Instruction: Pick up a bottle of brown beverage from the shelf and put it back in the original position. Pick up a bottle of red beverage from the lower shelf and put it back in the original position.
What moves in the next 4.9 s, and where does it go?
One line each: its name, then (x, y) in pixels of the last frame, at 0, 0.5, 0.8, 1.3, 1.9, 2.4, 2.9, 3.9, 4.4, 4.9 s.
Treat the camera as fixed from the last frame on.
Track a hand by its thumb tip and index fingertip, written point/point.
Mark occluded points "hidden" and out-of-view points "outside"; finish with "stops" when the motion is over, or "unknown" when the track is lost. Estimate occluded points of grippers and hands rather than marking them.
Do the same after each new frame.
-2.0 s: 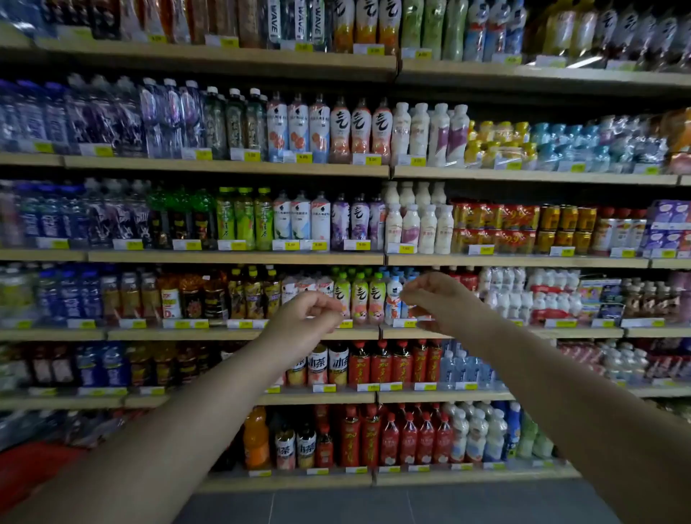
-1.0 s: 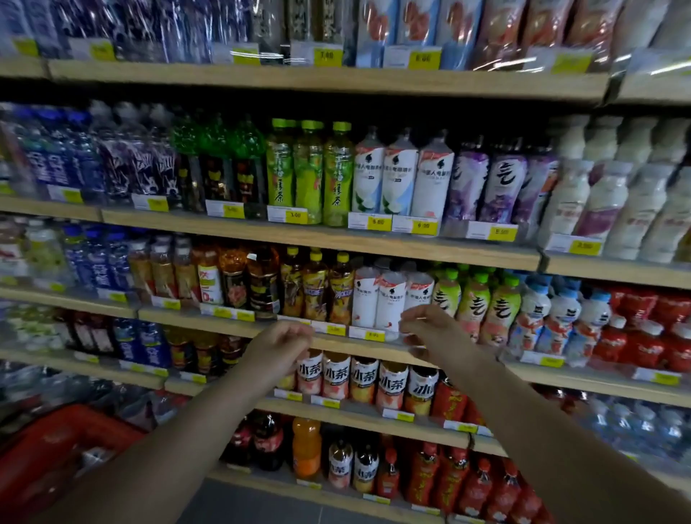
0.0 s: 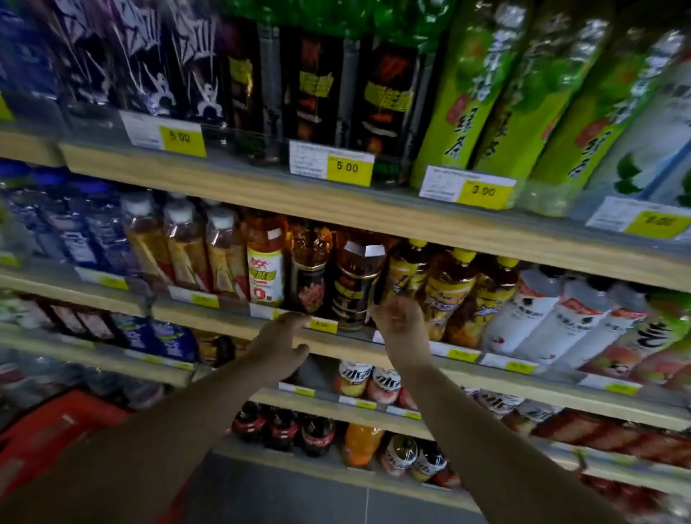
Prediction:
brown drink bottle with black cap and dark label: (355, 280) (363, 272) (366, 271) (375, 280) (363, 393) (348, 390) (329, 366) (327, 340) (320, 368) (320, 368)
left hand: (308, 341)/(308, 313) (280, 364)/(295, 310) (269, 370)/(291, 323) (271, 370)/(290, 325) (284, 391)/(290, 342) (297, 409)/(303, 374) (271, 424)/(271, 386) (285, 424)/(275, 385) (305, 423)/(294, 392) (378, 474)/(380, 464)
right hand: (371, 306)/(383, 316) (337, 272)/(386, 270) (335, 269)/(385, 272) (340, 296)/(391, 283) (335, 418)/(381, 383) (323, 413)/(358, 388) (304, 387)/(336, 371) (301, 356)/(340, 351) (351, 432)/(363, 421) (404, 490)/(412, 489)

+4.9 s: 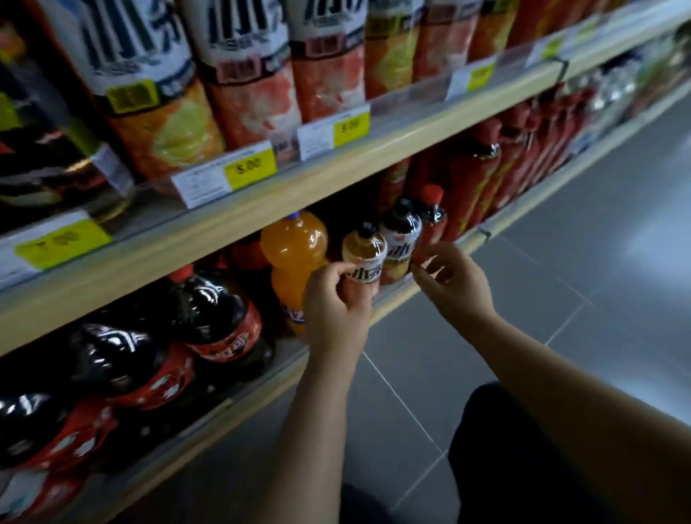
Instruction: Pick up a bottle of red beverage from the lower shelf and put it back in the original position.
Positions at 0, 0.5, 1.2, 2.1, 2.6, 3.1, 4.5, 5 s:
red herbal tea bottle with red cap: (428, 225) (428, 225) (436, 224) (482, 219) (506, 173) (559, 74) outside outside
left hand: (365, 280)/(356, 266) (419, 268)/(414, 257) (450, 194)/(423, 181) (503, 185)/(495, 164) (443, 149)/(415, 89) (444, 138)/(413, 113) (514, 97)/(497, 86) (498, 128)/(496, 77)
right hand: (413, 268)/(421, 258) (454, 232)/(463, 224) (438, 242)/(443, 219) (484, 249)/(474, 200) (514, 195)/(514, 156) (558, 107)/(570, 65) outside (519, 73)/(521, 47)

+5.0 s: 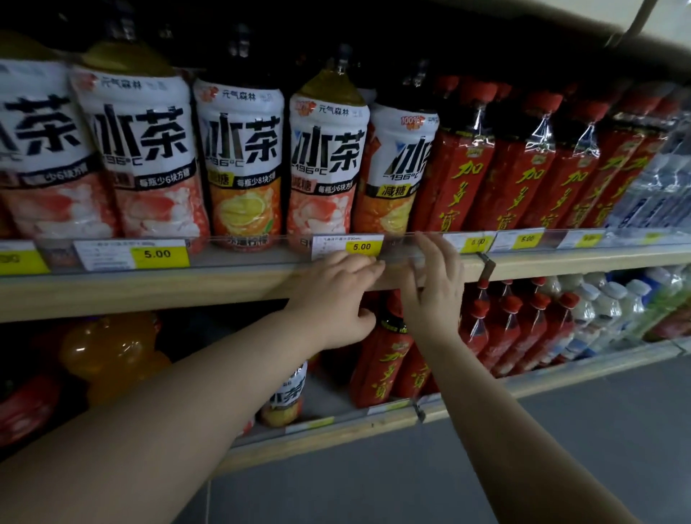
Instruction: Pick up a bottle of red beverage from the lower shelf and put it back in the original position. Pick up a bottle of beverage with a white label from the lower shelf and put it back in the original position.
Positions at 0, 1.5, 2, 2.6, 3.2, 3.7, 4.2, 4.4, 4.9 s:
white-label lemon iced tea bottle: (284, 391) (282, 391) (311, 348) (413, 303) (476, 150) (423, 133) (396, 157) stops
left hand: (368, 307)/(384, 255) (309, 350)/(286, 340) (338, 284)/(303, 278) (351, 281)/(352, 270) (352, 277)/(340, 273) (348, 279)/(345, 265) (349, 278)/(345, 263) (347, 285)/(342, 270) (255, 373)/(258, 336)
right hand: (407, 259)/(419, 236) (352, 311)/(363, 262) (320, 364)/(350, 309) (388, 333)/(427, 313) (431, 182)/(479, 174) (387, 156)/(430, 147) (367, 178)/(411, 165) (375, 202)/(424, 165) (295, 313)/(309, 272)

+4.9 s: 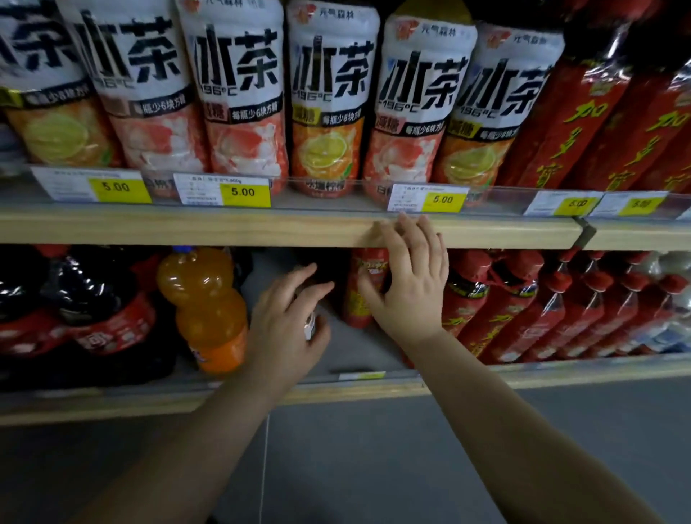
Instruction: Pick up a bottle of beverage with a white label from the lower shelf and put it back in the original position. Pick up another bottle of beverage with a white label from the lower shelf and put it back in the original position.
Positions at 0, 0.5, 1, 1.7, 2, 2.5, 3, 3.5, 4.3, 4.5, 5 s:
white-label peach iced tea bottle: (307, 324) (294, 332) (301, 326) (425, 290) (466, 282) (549, 176) (521, 40) (420, 75) (408, 104) stops
left hand: (324, 317)/(328, 283) (311, 312)/(295, 289) (326, 310)/(300, 305) (452, 210)/(413, 197) (500, 197)/(450, 194) (393, 245)/(392, 217) (376, 212)/(375, 215) (375, 213)/(375, 216) (376, 219)/(374, 217) (395, 253)/(401, 254) (432, 373)/(440, 362)
right hand: (366, 264)/(385, 222) (375, 256)/(389, 222) (376, 260)/(387, 222) (406, 315)/(425, 273) (406, 301)/(468, 262) (480, 208)/(547, 169) (458, 85)/(525, 57) (379, 103)/(450, 56) (409, 149)/(456, 116) (448, 256)/(461, 244) (529, 386)/(551, 390)

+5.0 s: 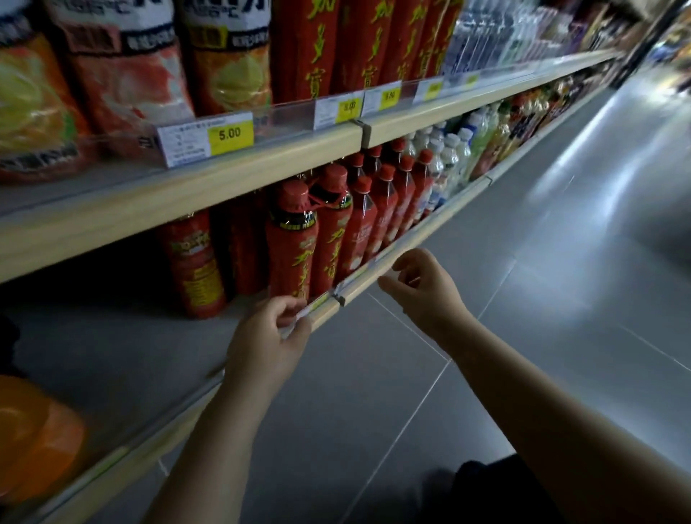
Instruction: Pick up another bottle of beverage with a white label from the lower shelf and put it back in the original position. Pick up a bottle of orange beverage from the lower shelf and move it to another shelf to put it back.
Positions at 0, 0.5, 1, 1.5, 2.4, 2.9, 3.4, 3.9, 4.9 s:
large orange soda bottle with blue cap: (32, 438) (32, 438) (32, 438) (32, 438) outside outside outside (77, 410) hidden
left hand: (305, 312)/(307, 299) (355, 225)/(366, 207) (55, 202)/(43, 142) outside outside outside outside (23, 402)/(5, 418) unknown
right hand: (379, 276)/(394, 269) (393, 219)/(404, 211) (276, 162)/(282, 140) outside/(17, 344) (30, 461)/(62, 377) (33, 426)/(52, 395) (38, 429)/(61, 366) (101, 474)/(123, 368) unknown

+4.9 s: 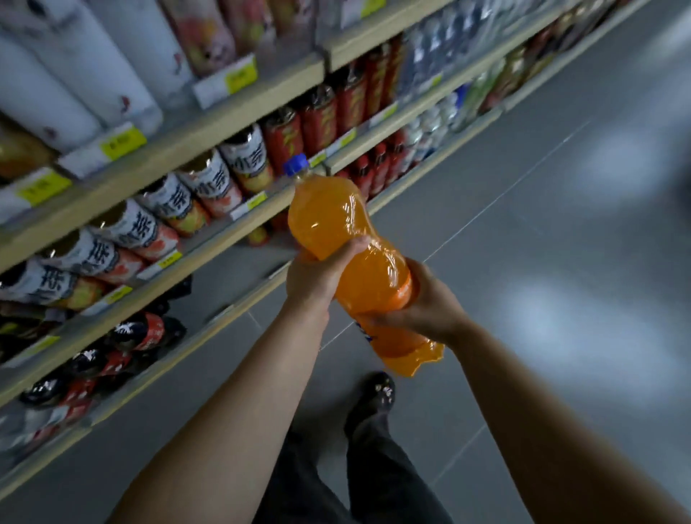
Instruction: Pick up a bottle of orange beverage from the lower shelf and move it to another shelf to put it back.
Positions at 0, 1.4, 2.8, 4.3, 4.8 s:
large orange soda bottle with blue cap: (358, 270) outside outside outside outside
left hand: (367, 235)/(337, 237) outside outside outside outside
right hand: (372, 317)/(390, 255) outside outside outside outside

